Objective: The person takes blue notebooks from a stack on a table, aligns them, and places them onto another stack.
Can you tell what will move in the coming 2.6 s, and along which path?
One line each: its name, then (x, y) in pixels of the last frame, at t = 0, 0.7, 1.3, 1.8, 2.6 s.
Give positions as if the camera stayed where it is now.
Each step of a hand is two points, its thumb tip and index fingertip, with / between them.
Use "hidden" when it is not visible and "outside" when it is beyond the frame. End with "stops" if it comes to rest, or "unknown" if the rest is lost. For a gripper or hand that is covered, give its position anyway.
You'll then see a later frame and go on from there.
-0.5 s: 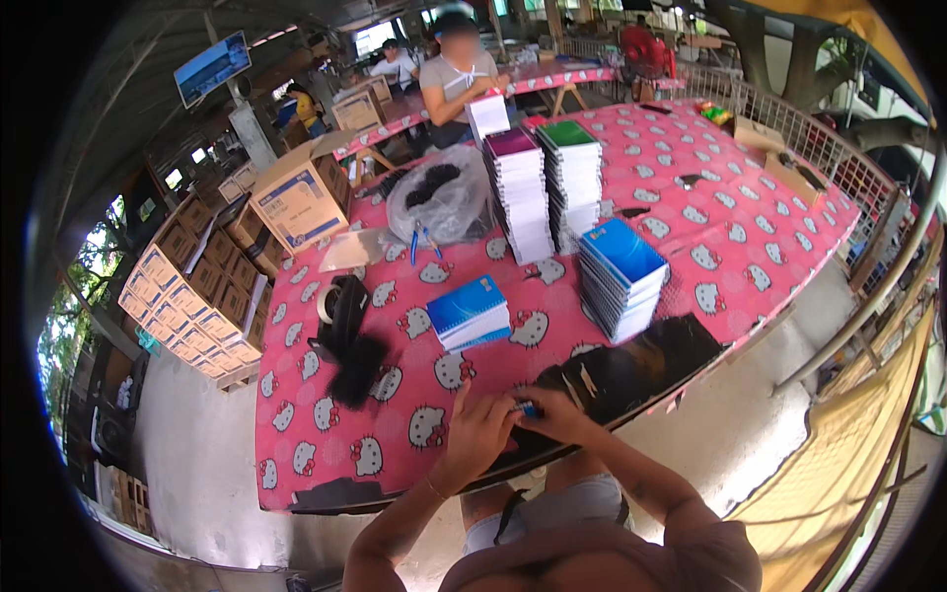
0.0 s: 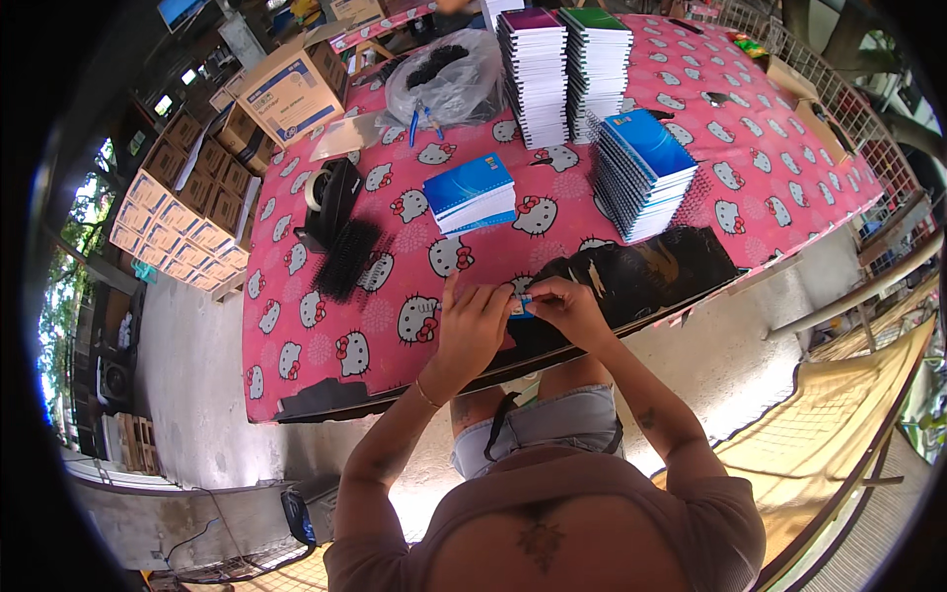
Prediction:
blue spiral notebook: (518, 305) (525, 308) (652, 132) (649, 139) (649, 139)
blue unbound notebook: (468, 184) (468, 184) (468, 184) (472, 182) (517, 289)
left hand: (516, 304)/(508, 291) (517, 309)/(510, 295) (628, 150)/(643, 141) (474, 196)/(482, 177) (491, 290)/(495, 272)
right hand: (531, 308)/(529, 293) (533, 307)/(536, 297) (668, 176)/(688, 142) (727, 218)/(747, 190) (524, 293)/(529, 253)

